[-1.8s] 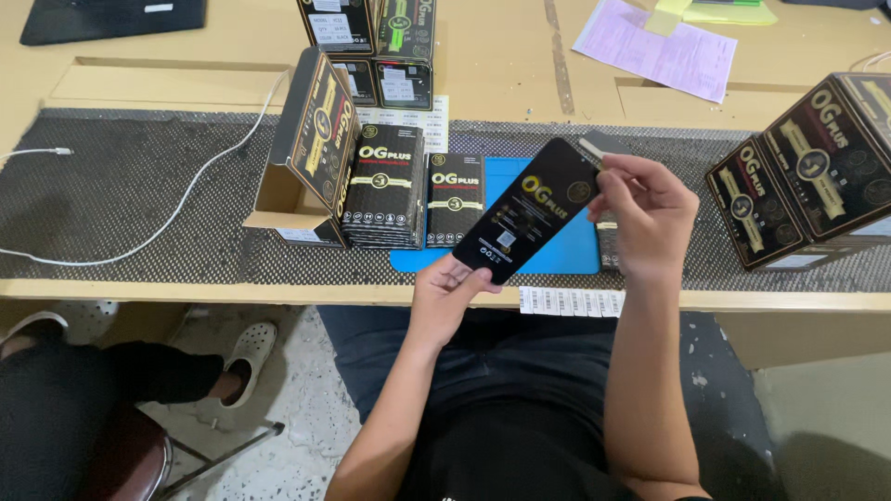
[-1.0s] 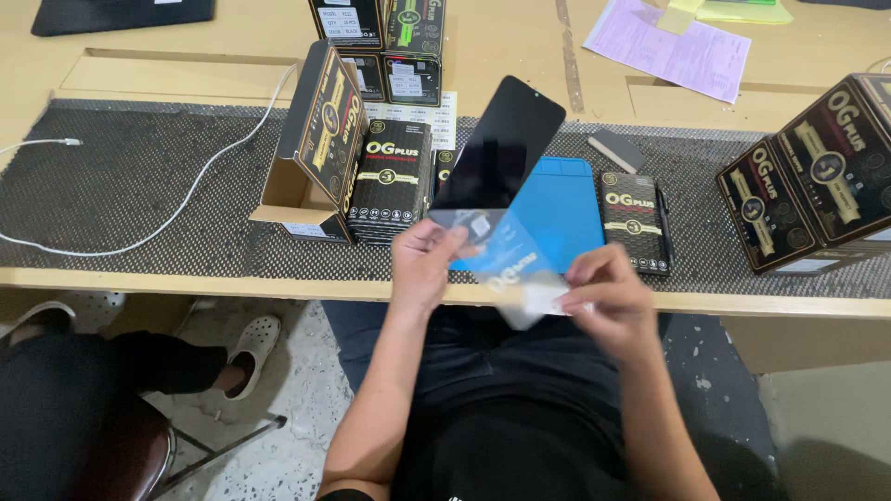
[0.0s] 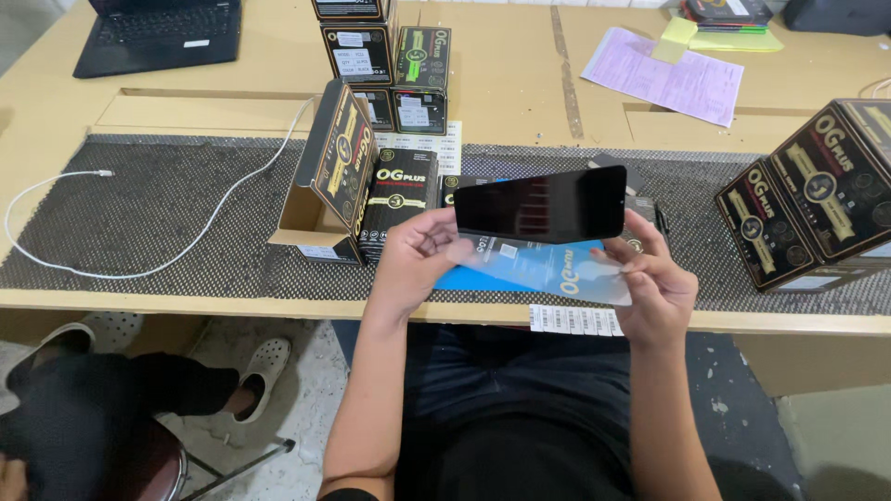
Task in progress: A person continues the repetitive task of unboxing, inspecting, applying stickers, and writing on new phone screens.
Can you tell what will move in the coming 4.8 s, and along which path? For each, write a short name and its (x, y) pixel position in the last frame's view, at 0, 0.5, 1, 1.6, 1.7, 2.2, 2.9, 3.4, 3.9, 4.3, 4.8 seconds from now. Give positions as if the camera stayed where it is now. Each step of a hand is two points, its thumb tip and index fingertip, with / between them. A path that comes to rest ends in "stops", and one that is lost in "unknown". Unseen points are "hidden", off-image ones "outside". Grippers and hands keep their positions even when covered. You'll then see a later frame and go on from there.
phone screen with OG Plus protective film: (540, 205) (541, 188) (543, 192) (544, 198) (545, 199) (538, 206) (515, 203) (530, 203) (539, 225) (542, 239) (539, 241)
left hand: (467, 249)/(462, 217) (453, 226)/(442, 187) (452, 231)/(441, 195) (452, 232)/(442, 194) (455, 233)/(443, 194) (448, 239)/(440, 199) (429, 226)/(420, 190) (446, 226)/(440, 189) (451, 236)/(453, 200) (455, 249)/(455, 205) (456, 235)/(474, 228)
right hand: (629, 277)/(622, 277) (629, 282)/(622, 281) (632, 288)/(622, 287) (632, 297)/(623, 293) (634, 299)/(625, 295) (626, 307)/(618, 302) (657, 254)/(651, 256) (631, 247)/(644, 224) (622, 261)/(635, 260) (631, 272)/(633, 270) (636, 241)/(636, 242)

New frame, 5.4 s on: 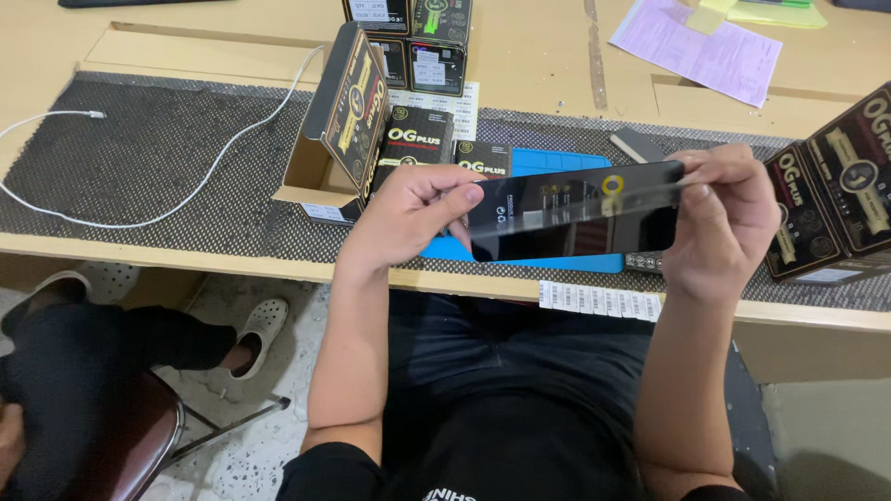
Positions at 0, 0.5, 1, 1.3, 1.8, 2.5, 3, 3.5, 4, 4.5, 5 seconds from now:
phone screen with OG Plus protective film: (574, 213) (565, 218) (569, 212) (531, 109) (553, 107) (557, 141) (581, 153) (582, 153) (545, 182) (531, 199) (536, 204)
left hand: (480, 190)/(483, 208) (486, 171)/(448, 200) (486, 171)/(496, 201) (443, 136)/(460, 143) (476, 200)/(491, 178) (515, 232)/(516, 211) (531, 240)/(536, 221) (529, 237)/(537, 219) (542, 229)/(531, 187) (530, 187)/(525, 165) (502, 178)/(520, 165)
right hand: (696, 182)/(698, 183) (711, 136)/(710, 127) (726, 236)/(706, 246) (701, 243)/(704, 269) (528, 246)/(509, 198) (527, 238)/(541, 203) (557, 223)/(553, 225) (629, 203)/(559, 219) (534, 235)/(535, 211) (520, 254)/(524, 230) (524, 258)/(522, 235)

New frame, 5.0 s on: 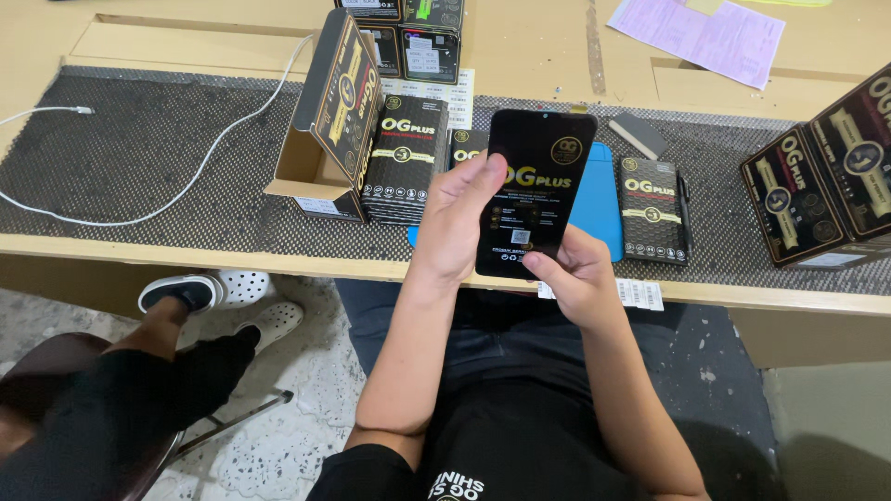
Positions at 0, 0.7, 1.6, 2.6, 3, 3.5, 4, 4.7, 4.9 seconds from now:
phone screen with OG Plus protective film: (533, 195) (548, 178) (568, 195) (559, 197) (564, 199) (551, 196) (553, 205) (543, 208) (546, 187)
left hand: (498, 169)/(517, 155) (527, 205)/(535, 182) (544, 222)/(556, 197) (534, 226)/(544, 196) (533, 227)/(546, 206) (528, 221)/(541, 198) (528, 229)/(541, 208) (518, 225)/(530, 205) (510, 209)/(488, 161)
right hand: (523, 250)/(520, 227) (538, 236)/(542, 204) (564, 209)/(567, 202) (583, 216)/(564, 201) (557, 223)/(560, 215) (553, 227)/(554, 196) (612, 200)/(567, 191) (597, 204)/(545, 195) (558, 210)/(551, 178)

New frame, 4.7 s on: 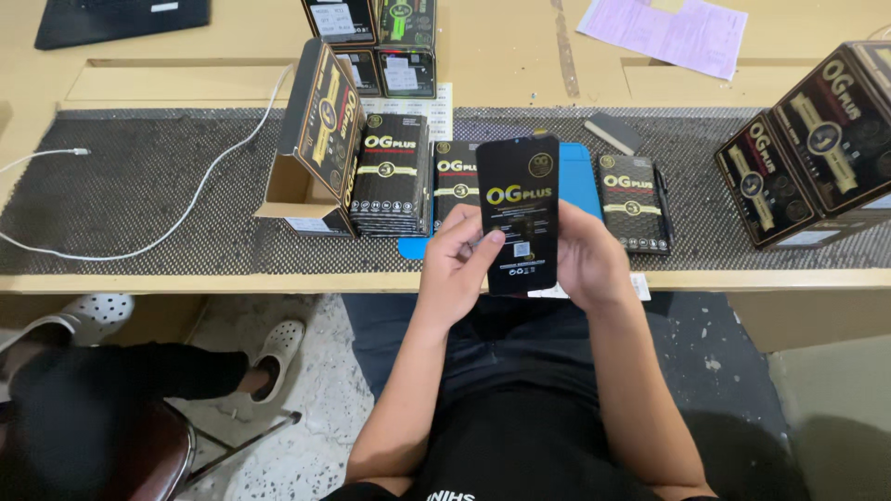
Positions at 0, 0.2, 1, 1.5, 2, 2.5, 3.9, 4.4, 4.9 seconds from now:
phone screen with OG Plus protective film: (519, 214) (521, 195) (483, 167) (504, 188) (506, 192) (503, 192) (497, 187) (499, 189) (503, 193)
small white barcode sticker: (642, 287) (642, 287) (642, 287) (649, 285) (681, 239) (499, 191) (491, 182) stops
left hand: (497, 232)/(507, 212) (488, 217)/(465, 174) (485, 249)/(491, 189) (493, 261)/(506, 203) (501, 255)/(513, 208) (486, 263)/(496, 221) stops
right hand: (570, 207)/(521, 202) (535, 215)/(526, 185) (621, 293)/(616, 276) (650, 307)/(641, 290) (696, 266)/(681, 248) (491, 190)/(509, 182) (486, 180)/(501, 177) (490, 182)/(504, 179) (497, 179)/(546, 161)

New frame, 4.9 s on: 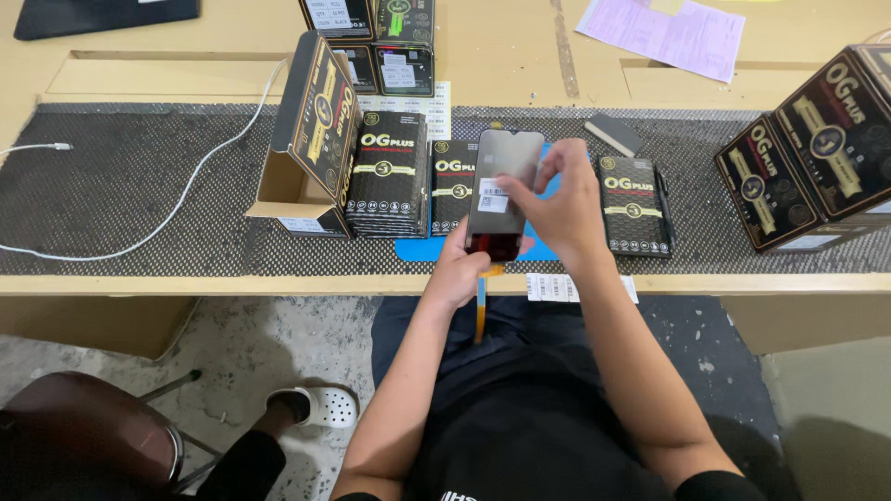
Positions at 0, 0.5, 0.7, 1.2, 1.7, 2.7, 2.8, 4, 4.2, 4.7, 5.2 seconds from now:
phone screen with OG Plus protective film: (503, 195) (510, 205) (519, 202) (515, 202) (516, 202) (508, 204) (509, 205) (515, 214) stops
small white barcode sticker: (494, 188) (505, 197) (512, 195) (508, 193) (507, 194) (499, 196) (499, 196) (508, 207) stops
black pen: (664, 205) (664, 205) (664, 205) (661, 209) (702, 195) (605, 267) (591, 264) (586, 225) stops
left hand: (484, 268)/(498, 217) (492, 277)/(512, 223) (504, 265)/(522, 215) (502, 262)/(517, 213) (500, 265)/(516, 218) (507, 244)/(513, 204) (508, 246)/(511, 202) (517, 251)/(520, 206) stops
right hand: (498, 181)/(548, 163) (630, 185)/(635, 177) (676, 196)/(694, 177) (669, 198)/(676, 180) (701, 204)/(734, 138) (645, 239)/(643, 228) (628, 243)/(623, 226) (527, 214)/(538, 212) stops

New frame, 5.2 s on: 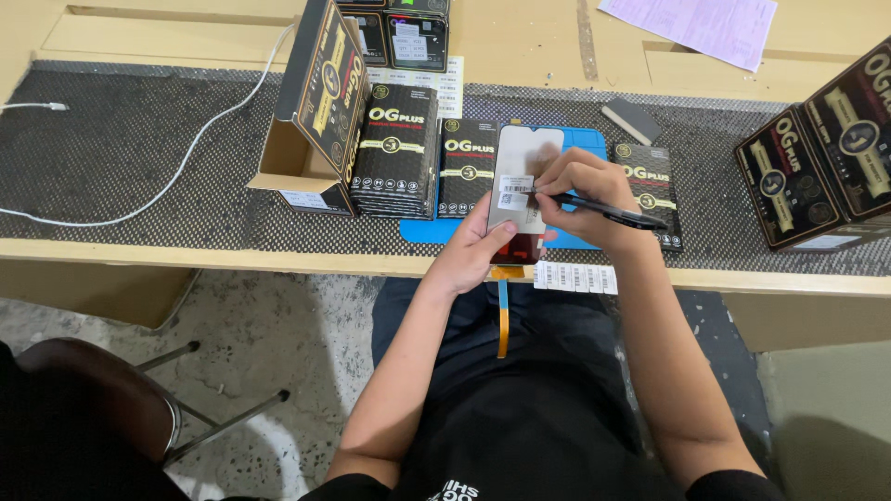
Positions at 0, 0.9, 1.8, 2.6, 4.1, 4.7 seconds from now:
phone screen with OG Plus protective film: (523, 195) (518, 193) (516, 183) (632, 229) (706, 155) hidden
flat black OG Plus screen box: (466, 168) (466, 168) (466, 168) (466, 168) (526, 227) (565, 209)
small white barcode sticker: (517, 185) (511, 182) (510, 168) hidden hidden hidden
black pen: (600, 209) (669, 215) (733, 202) stops
left hand: (524, 233)/(529, 189) (512, 219)/(519, 183) (504, 236)/(511, 177) (593, 287)/(604, 222) (537, 259)/(555, 184) (586, 242)/(541, 142)
right hand: (533, 194)/(549, 195) (639, 220)/(674, 167) (626, 257)/(629, 242) (598, 257)/(602, 247) (688, 191)/(688, 168) (579, 269)/(608, 194)

